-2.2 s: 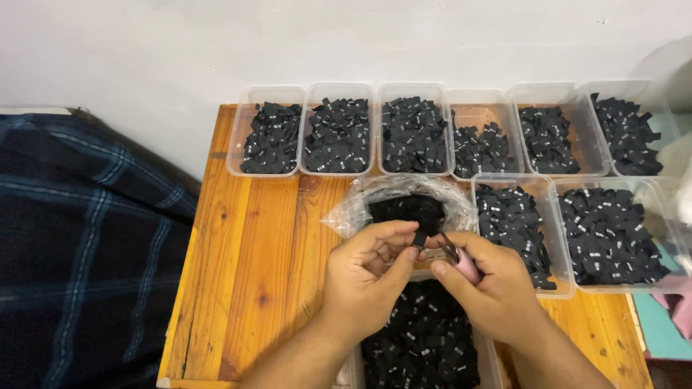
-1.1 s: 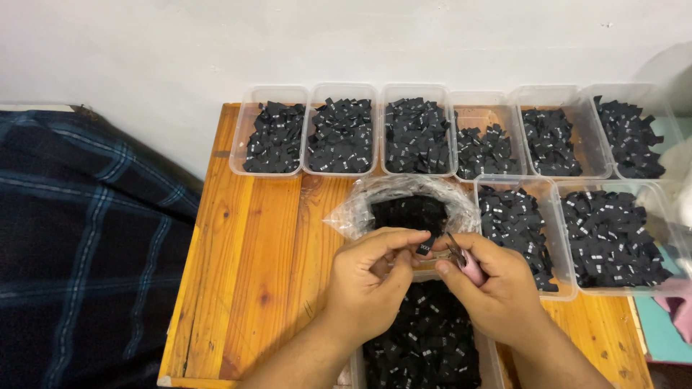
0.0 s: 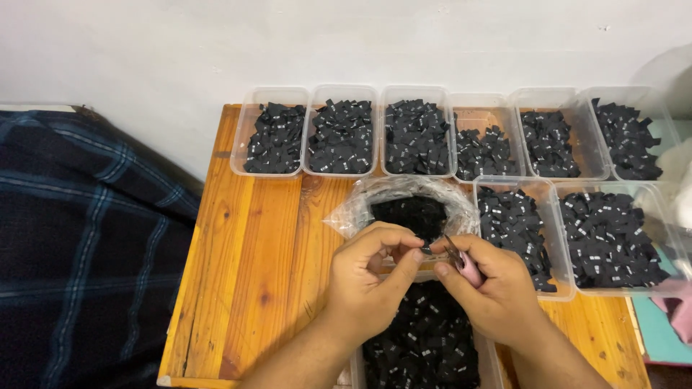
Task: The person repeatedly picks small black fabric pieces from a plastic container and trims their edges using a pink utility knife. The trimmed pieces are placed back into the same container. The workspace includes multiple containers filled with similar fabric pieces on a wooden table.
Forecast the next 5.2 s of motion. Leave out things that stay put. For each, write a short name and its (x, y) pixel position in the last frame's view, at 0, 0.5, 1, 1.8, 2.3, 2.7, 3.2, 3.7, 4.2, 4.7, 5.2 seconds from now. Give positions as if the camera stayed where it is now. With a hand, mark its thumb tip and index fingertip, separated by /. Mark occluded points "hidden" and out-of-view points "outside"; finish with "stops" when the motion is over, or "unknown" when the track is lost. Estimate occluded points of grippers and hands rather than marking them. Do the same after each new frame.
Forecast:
pink thread snips: (464, 264) (464, 263) (463, 265) (466, 263) (470, 263) (482, 260) (476, 260) (491, 255) (493, 253) (487, 254) (487, 251)
small black fabric label: (425, 250) (421, 248) (422, 249) (427, 249) (434, 258) (448, 252) (440, 261) (441, 252) (412, 176) hidden hidden
left hand: (417, 250)/(421, 246) (413, 250)/(414, 246) (417, 253)/(413, 248) (428, 257)/(426, 246) (428, 262)/(434, 253) (436, 267)/(446, 262) (431, 262)/(441, 254) (430, 259)/(433, 254) (406, 187)/(406, 173) (407, 152)/(411, 144) (406, 267)/(413, 256)
right hand: (440, 266)/(433, 254) (439, 265)/(431, 251) (439, 266)/(431, 251) (439, 268)/(435, 252) (446, 266)/(441, 260) (453, 260)/(452, 258) (451, 265)/(447, 261) (460, 254)/(450, 243) (465, 247)/(457, 237) (464, 247)/(455, 234) (464, 245)/(452, 234)

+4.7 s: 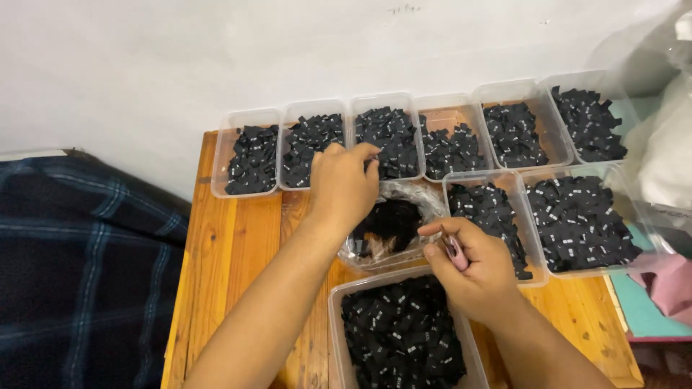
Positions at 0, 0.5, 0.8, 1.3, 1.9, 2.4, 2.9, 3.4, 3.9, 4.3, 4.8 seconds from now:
pink thread snips: (454, 251) (454, 248) (448, 250) (450, 249) (451, 249) (452, 251) (456, 265) (464, 263) stops
left hand: (374, 161)/(378, 152) (373, 272)/(379, 261) (349, 296)/(355, 284) (347, 260)/(364, 257) (370, 308)/(379, 317) (375, 300)/(405, 277) (401, 288)/(401, 259) (408, 286)/(407, 257) (400, 281)/(407, 260) (399, 279)/(405, 261) (419, 268)/(423, 261)
right hand: (433, 246)/(423, 235) (432, 245)/(420, 235) (426, 244)/(416, 235) (431, 241)/(421, 234) (431, 242)/(421, 234) (432, 243)/(421, 235) (428, 267)/(416, 259) (430, 265)/(428, 266) (434, 264)/(429, 263) (436, 264)/(430, 264) (435, 258)/(433, 265)

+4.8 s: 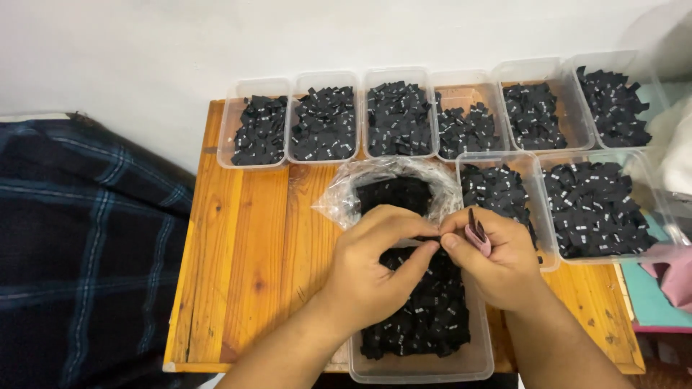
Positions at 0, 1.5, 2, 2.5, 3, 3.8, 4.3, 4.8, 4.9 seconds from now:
pink thread snips: (478, 237) (449, 255) (447, 255) (446, 257) (446, 250) stops
small black fabric label: (431, 239) (410, 240) (410, 242) (410, 245) (403, 235) stops
left hand: (432, 241)/(437, 234) (400, 239)/(406, 234) (401, 240)/(405, 240) (402, 240)/(406, 246) (394, 232)/(399, 233) (401, 239)/(406, 236) stops
right hand: (446, 235)/(444, 241) (429, 264)/(419, 240) (429, 262)/(420, 245) (428, 261)/(416, 246) (430, 254)/(420, 239) stops

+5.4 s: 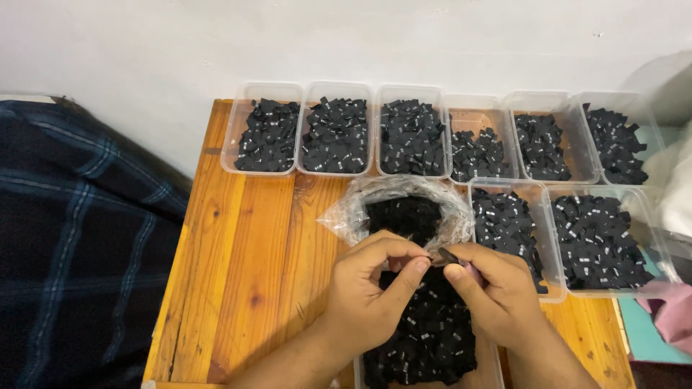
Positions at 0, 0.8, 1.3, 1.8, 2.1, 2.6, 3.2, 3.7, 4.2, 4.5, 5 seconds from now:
left hand: (424, 259)/(430, 258) (426, 259)/(429, 259) (425, 260)/(429, 259) (427, 262)/(430, 262) (424, 261)/(432, 258) (424, 266)/(437, 263) (431, 267)/(441, 264) (430, 268)/(437, 261) (428, 267)/(437, 261) (433, 270)/(441, 269) (432, 271)/(440, 266)
right hand: (451, 267)/(436, 257) (442, 274)/(430, 261) (442, 277)/(428, 262) (443, 274)/(429, 263) (445, 275)/(434, 259) (433, 281)/(431, 263) (430, 279)/(429, 267) (434, 276)/(434, 267) (437, 274)/(437, 264) (437, 274)/(437, 262) (442, 273)/(440, 260)

